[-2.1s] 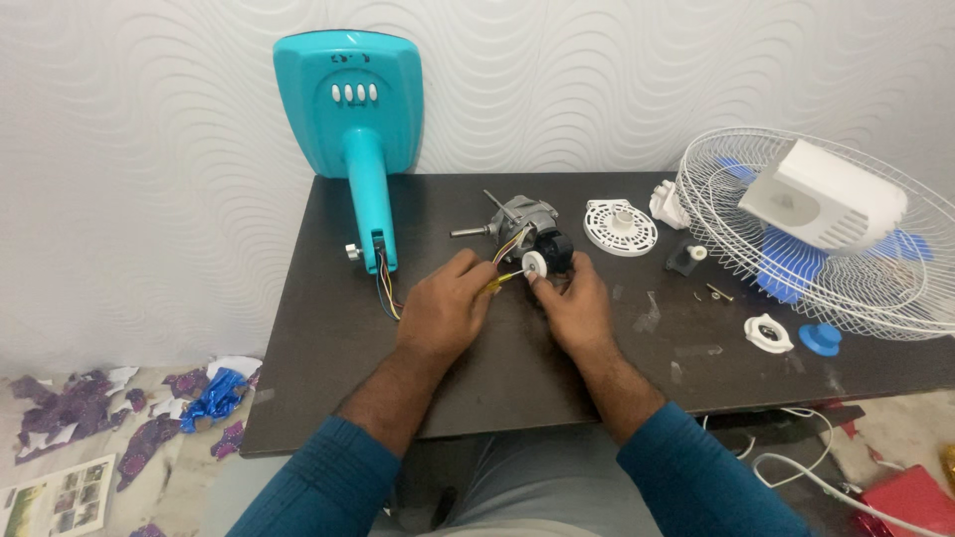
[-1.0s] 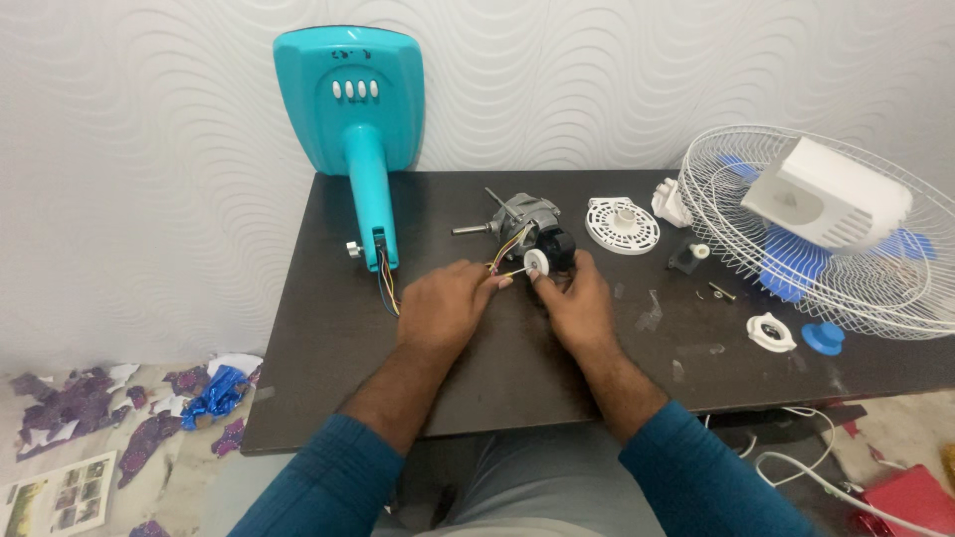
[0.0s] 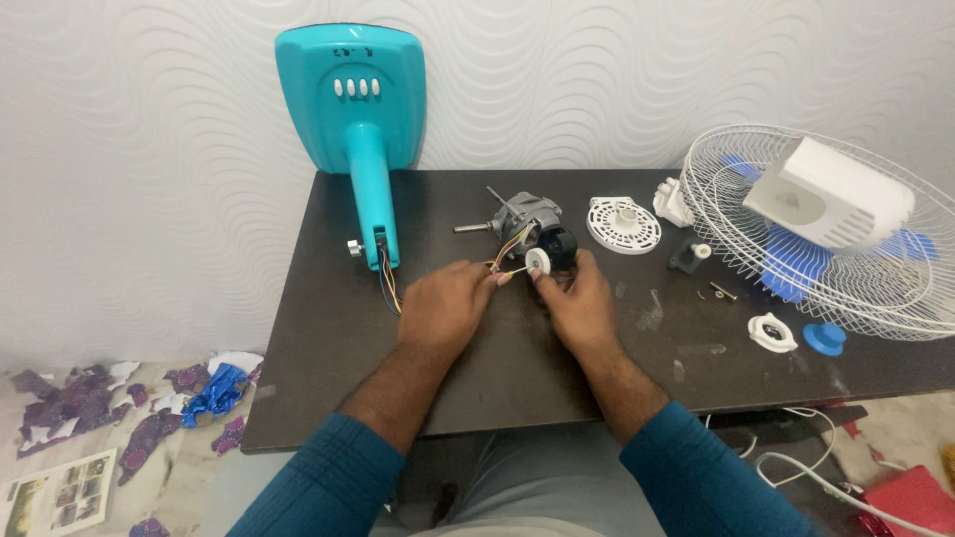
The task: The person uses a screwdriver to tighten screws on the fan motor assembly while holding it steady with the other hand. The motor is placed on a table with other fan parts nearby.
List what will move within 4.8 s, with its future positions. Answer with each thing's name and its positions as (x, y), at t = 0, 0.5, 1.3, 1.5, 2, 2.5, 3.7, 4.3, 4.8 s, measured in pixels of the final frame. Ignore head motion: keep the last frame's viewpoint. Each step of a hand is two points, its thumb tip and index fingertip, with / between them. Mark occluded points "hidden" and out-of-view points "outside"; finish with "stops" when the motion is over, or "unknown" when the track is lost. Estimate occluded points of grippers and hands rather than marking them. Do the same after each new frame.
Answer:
yellow-handled screwdriver: (503, 276) (496, 279) (500, 278) (494, 281) (501, 276) (486, 269) (485, 271) (484, 266) (491, 273)
left hand: (505, 277)/(489, 273) (507, 285)/(492, 273) (508, 295)/(496, 274) (509, 289)/(480, 281) (496, 271)/(486, 274) (499, 279)/(482, 255) (496, 271)/(483, 259) (488, 272)/(480, 245) (486, 257)/(481, 253)

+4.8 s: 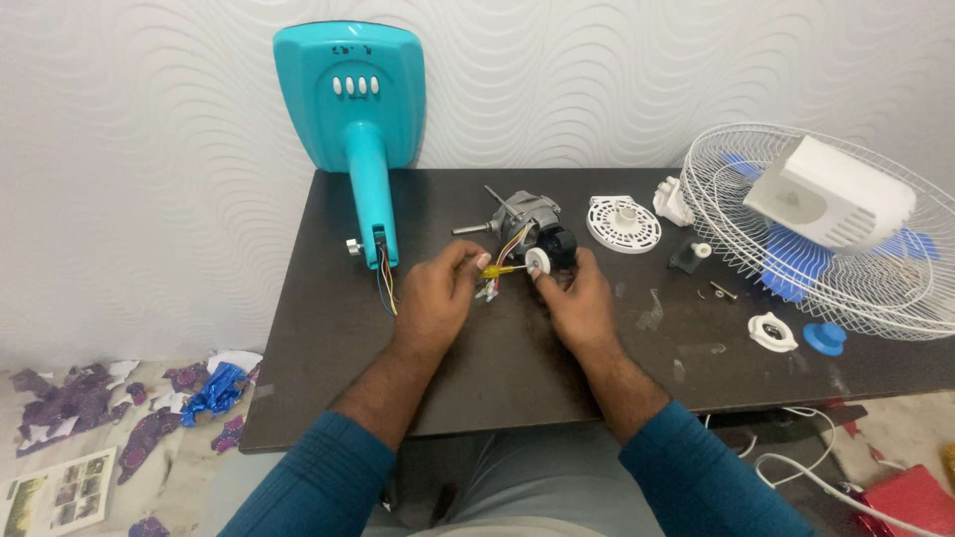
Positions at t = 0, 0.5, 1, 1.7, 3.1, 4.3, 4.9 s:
left hand: (486, 256)/(481, 252) (486, 269)/(484, 243) (484, 262)/(488, 246) (487, 271)/(487, 258) (505, 282)/(485, 276) (506, 284)/(494, 268) (503, 282)/(485, 275)

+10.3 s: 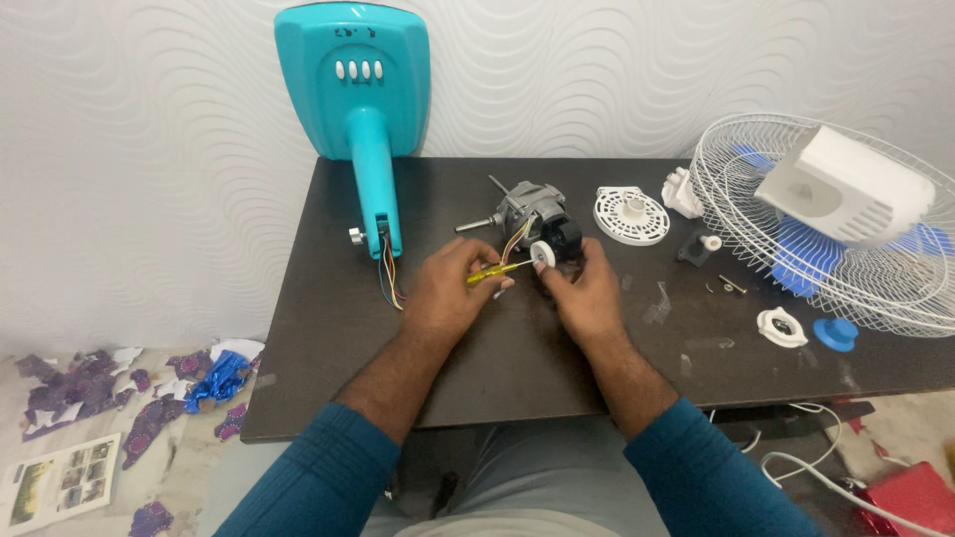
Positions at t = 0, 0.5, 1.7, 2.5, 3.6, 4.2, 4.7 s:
left hand: (513, 284)/(490, 261) (510, 267)/(499, 264) (505, 266)/(494, 264) (509, 278)/(497, 263) (503, 280)/(496, 257) (504, 267)/(494, 265) (505, 278)/(494, 251)

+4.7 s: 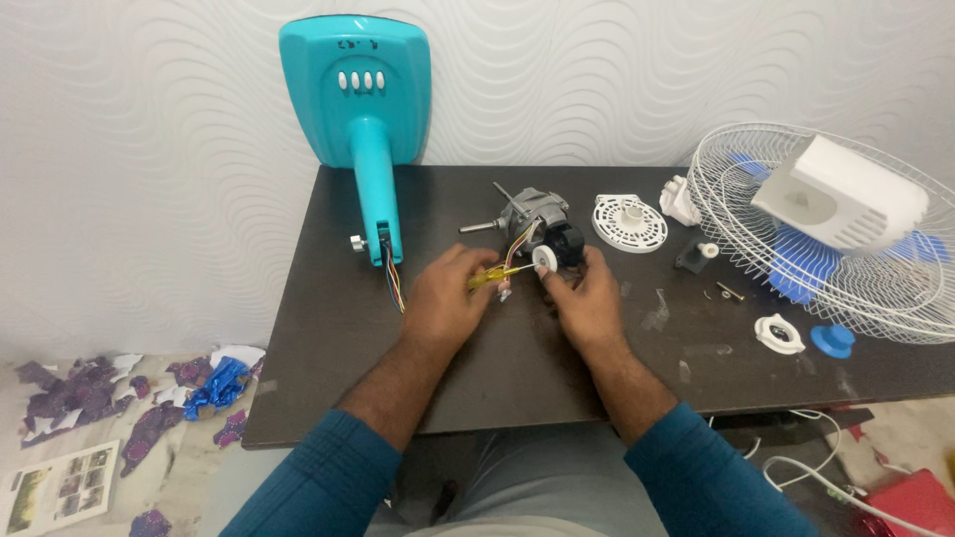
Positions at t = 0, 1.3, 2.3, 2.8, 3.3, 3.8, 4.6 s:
left hand: (505, 283)/(494, 257) (509, 282)/(490, 261) (505, 271)/(496, 271) (505, 287)/(485, 276) (497, 273)/(488, 276) (501, 284)/(491, 268) (502, 272)/(491, 279)

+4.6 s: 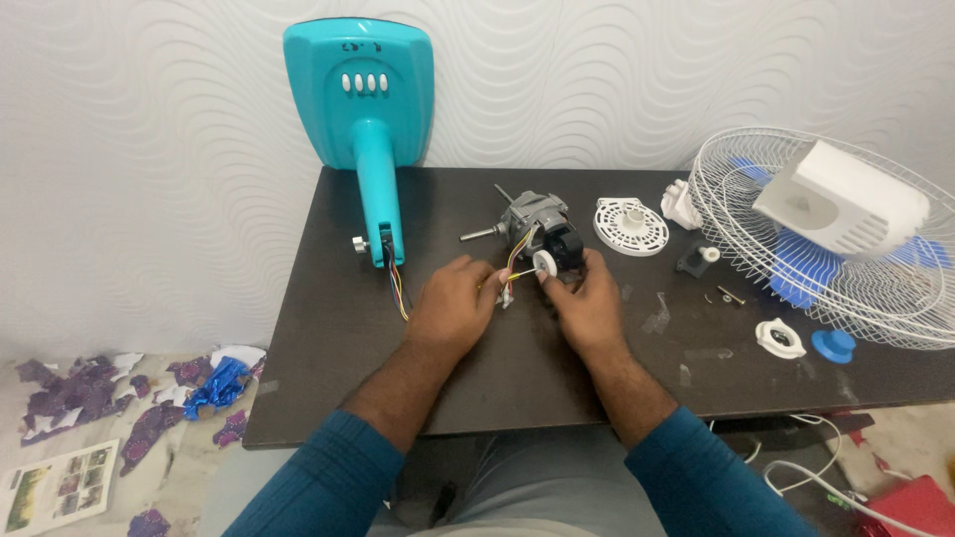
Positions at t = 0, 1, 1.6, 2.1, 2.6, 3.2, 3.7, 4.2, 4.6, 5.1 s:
yellow-handled screwdriver: (509, 277) (498, 276) (500, 275) (499, 277) (505, 276) (495, 273) (494, 259) (492, 259) (498, 263) (516, 262)
grey fan motor with black gearbox: (540, 231) (539, 231) (540, 230) (539, 231) (537, 230) (537, 230) (526, 229) stops
left hand: (505, 275)/(494, 282) (503, 279)/(489, 270) (505, 276)/(496, 273) (500, 285)/(494, 264) (498, 275)/(491, 273) (494, 282)/(490, 267) (497, 266)/(492, 247) (497, 270)/(493, 223) (496, 277)/(501, 233) (504, 283)/(507, 241)
right hand: (542, 274)/(565, 255) (542, 277)/(565, 260) (542, 275)/(563, 258) (539, 275)/(562, 261) (537, 278)/(560, 264) (534, 275)/(557, 262) (554, 261)/(543, 254) (556, 264)/(549, 242) (551, 264)/(542, 256) (532, 275)/(531, 266)

